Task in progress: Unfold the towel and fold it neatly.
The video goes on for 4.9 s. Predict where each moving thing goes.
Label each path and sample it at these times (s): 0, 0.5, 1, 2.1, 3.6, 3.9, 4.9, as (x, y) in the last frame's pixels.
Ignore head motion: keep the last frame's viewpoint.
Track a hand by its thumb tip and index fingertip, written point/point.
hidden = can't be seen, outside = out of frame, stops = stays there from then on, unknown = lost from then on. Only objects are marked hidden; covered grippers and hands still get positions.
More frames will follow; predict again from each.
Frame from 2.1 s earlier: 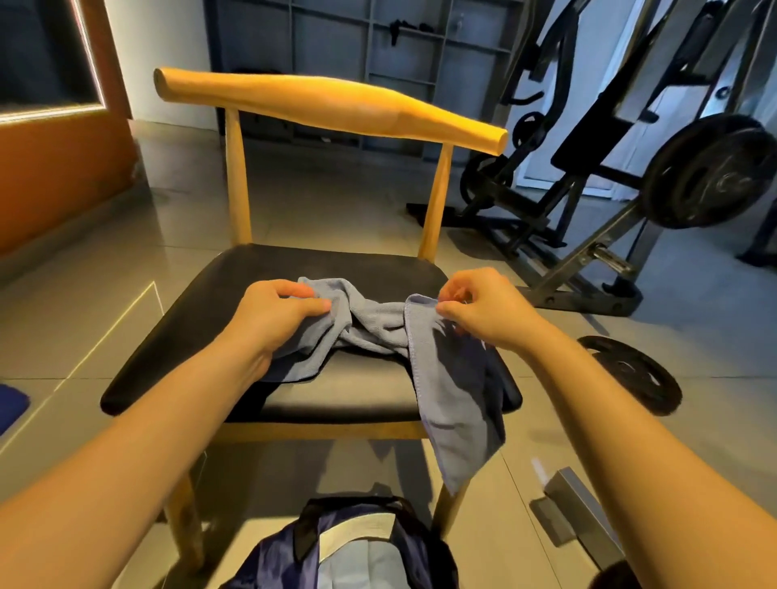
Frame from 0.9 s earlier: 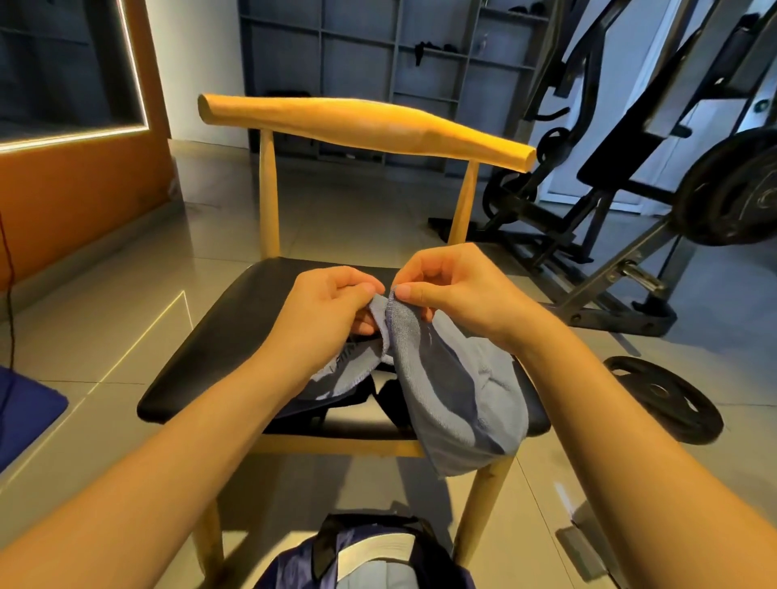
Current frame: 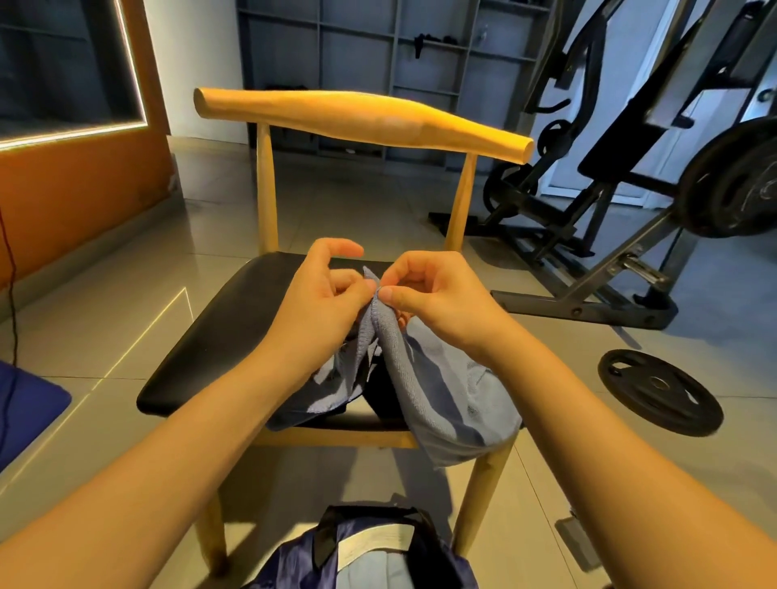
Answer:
light blue towel: (410, 364) (408, 361) (413, 365) (458, 354) (354, 239) (370, 146) (338, 338)
left hand: (372, 281)/(366, 256) (371, 283)/(381, 283) (377, 281)/(393, 274) (410, 390)/(419, 394) (176, 5)/(166, 2) (139, 11)/(132, 14) (253, 223)/(248, 230)
right hand: (381, 294)/(383, 296) (385, 283)/(388, 283) (392, 271)/(393, 272) (521, 303)/(519, 305) outside outside (458, 231)/(456, 235)

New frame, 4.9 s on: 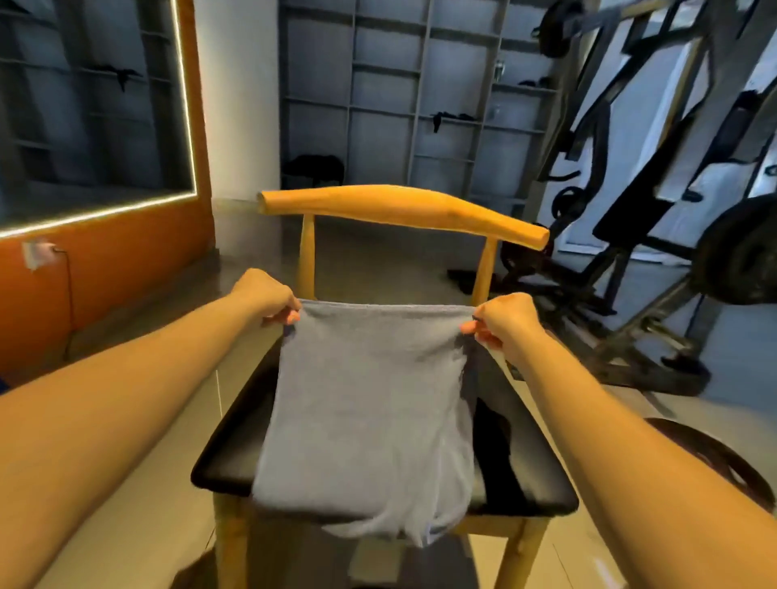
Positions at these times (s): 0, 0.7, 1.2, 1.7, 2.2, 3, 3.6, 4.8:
left hand: (299, 305)/(294, 311) (366, 359)/(361, 358) (342, 444)/(337, 405) (339, 447)/(338, 403) (336, 457)/(332, 407) (342, 421)/(329, 384) (345, 420)/(331, 381) (274, 497)/(279, 462)
right hand: (481, 314)/(479, 317) (447, 362)/(445, 362) (407, 470)/(417, 471) (466, 484)/(476, 492) (473, 478)/(472, 482) (446, 400)/(455, 404) (453, 377)/(464, 382) (457, 486)/(462, 485)

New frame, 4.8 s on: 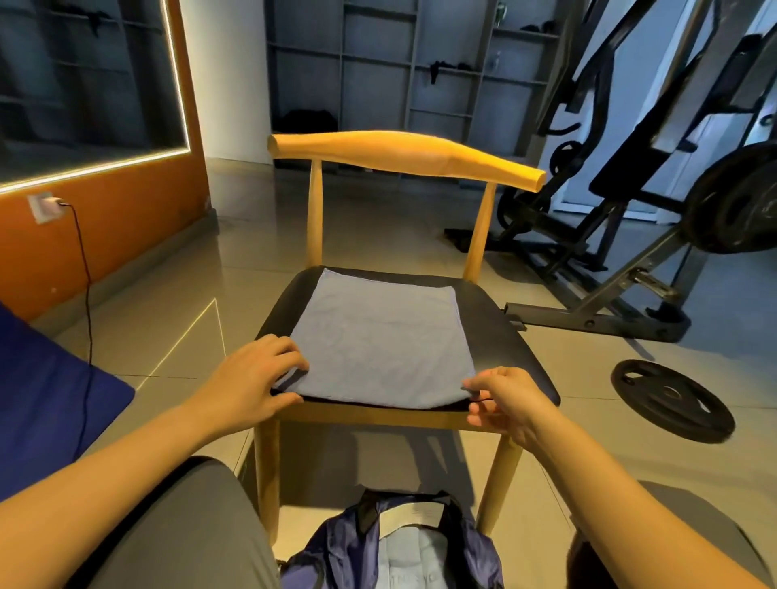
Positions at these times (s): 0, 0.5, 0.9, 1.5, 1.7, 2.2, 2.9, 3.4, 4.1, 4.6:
light blue towel: (380, 338) (394, 338) (398, 332) (391, 351) (391, 349) (391, 338) (400, 312) (391, 325) (390, 343) (386, 323)
left hand: (306, 398)/(308, 372) (292, 356)/(297, 358) (307, 268)/(312, 271) (317, 311)/(316, 318) (316, 302)/(312, 312) (323, 292)/(315, 301) (313, 296)/(327, 285) (307, 304)/(315, 295) (337, 314)/(309, 316) (332, 284)/(321, 284)
right hand: (461, 387)/(465, 388) (498, 375)/(493, 373) (515, 303)/(510, 306) (470, 325)/(473, 332) (468, 317)/(471, 326) (460, 308)/(466, 316) (483, 277)/(495, 288) (474, 294)/(476, 299) (449, 313)/(458, 315) (446, 311)/(448, 313)

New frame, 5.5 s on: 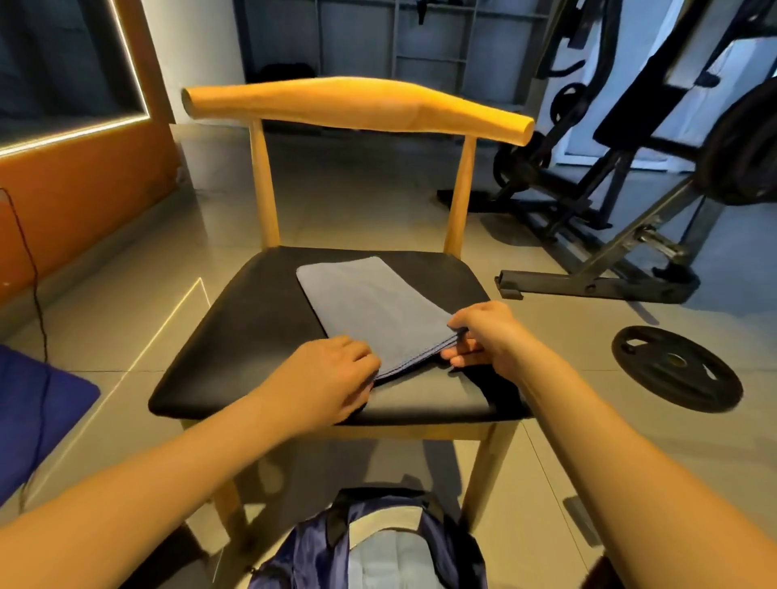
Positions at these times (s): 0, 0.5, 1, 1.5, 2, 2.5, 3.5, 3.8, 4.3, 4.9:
light blue towel: (376, 313) (364, 323) (363, 325) (361, 331) (359, 334) (361, 337) (365, 348) (363, 348) (367, 353) (362, 347)
left hand: (370, 382)/(367, 373) (333, 362)/(331, 370) (322, 344)/(325, 366) (314, 356)/(304, 386) (320, 375)/(329, 370) (317, 363)/(324, 365) (312, 355)/(305, 378) (323, 351)/(315, 355) (316, 362)/(321, 352) (328, 369)/(328, 340)
right hand: (452, 327)/(451, 326) (415, 345)/(425, 344) (398, 364)/(403, 360) (405, 351)/(434, 373) (406, 372)/(405, 368) (410, 361)/(410, 371) (413, 353)/(444, 376) (402, 356)/(411, 362) (412, 365)/(416, 375) (398, 379)/(400, 353)

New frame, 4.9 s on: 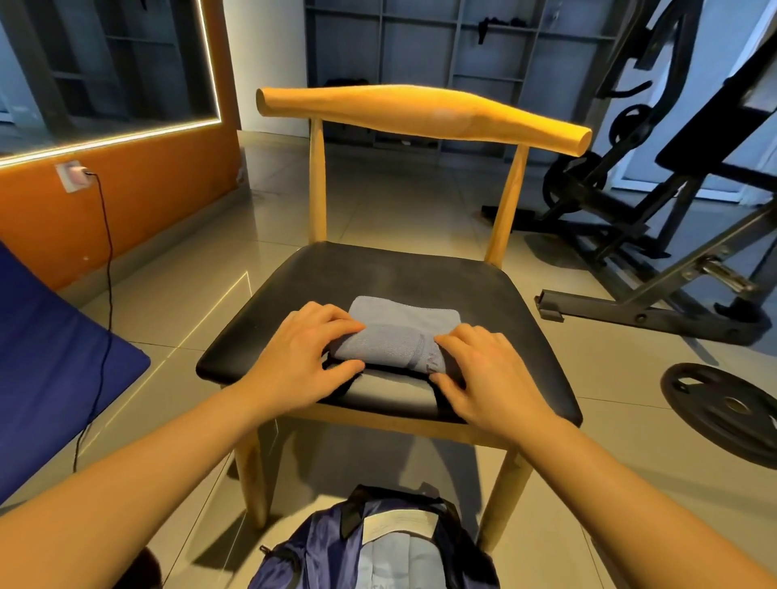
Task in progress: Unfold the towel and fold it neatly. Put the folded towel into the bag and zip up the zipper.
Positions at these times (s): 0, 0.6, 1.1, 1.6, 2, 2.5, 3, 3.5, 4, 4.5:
light blue towel: (396, 338) (400, 346) (404, 348) (403, 339) (412, 342) (414, 347) (430, 440) (493, 443) (466, 552) outside
left hand: (361, 355)/(364, 328) (364, 325)/(363, 318) (367, 339)/(372, 321) (377, 309)/(355, 335) (383, 316)/(359, 331) (382, 319)/(373, 322) (421, 368)/(422, 356) (509, 515)/(495, 483) outside/(431, 567) outside
right hand: (428, 372)/(433, 348) (444, 334)/(449, 345) (443, 351)/(443, 343) (450, 320)/(449, 331) (451, 324)/(446, 337) (456, 331)/(448, 347) (411, 408)/(404, 406) (504, 412)/(497, 406) (516, 536)/(529, 512) outside

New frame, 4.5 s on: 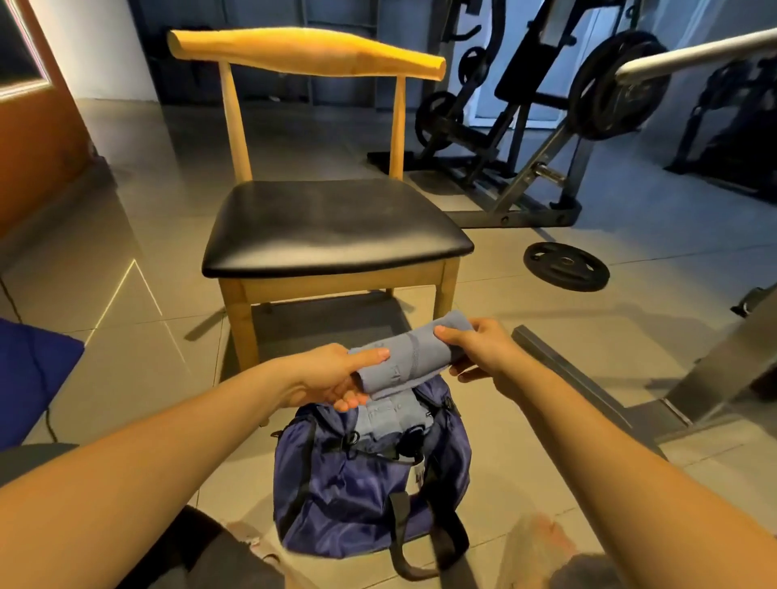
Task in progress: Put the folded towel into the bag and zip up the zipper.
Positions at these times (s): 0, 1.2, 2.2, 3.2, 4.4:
light blue towel: (410, 353) (385, 403) (402, 436) (423, 452) (419, 452)
left hand: (391, 353)/(378, 378) (389, 412)/(383, 385) (413, 434)/(410, 414) (432, 456)/(431, 443) (406, 452)/(431, 435)
right hand: (435, 326)/(444, 336) (418, 446)/(411, 452) (463, 480)/(460, 491) (474, 477)/(468, 484) (470, 472)/(466, 482)

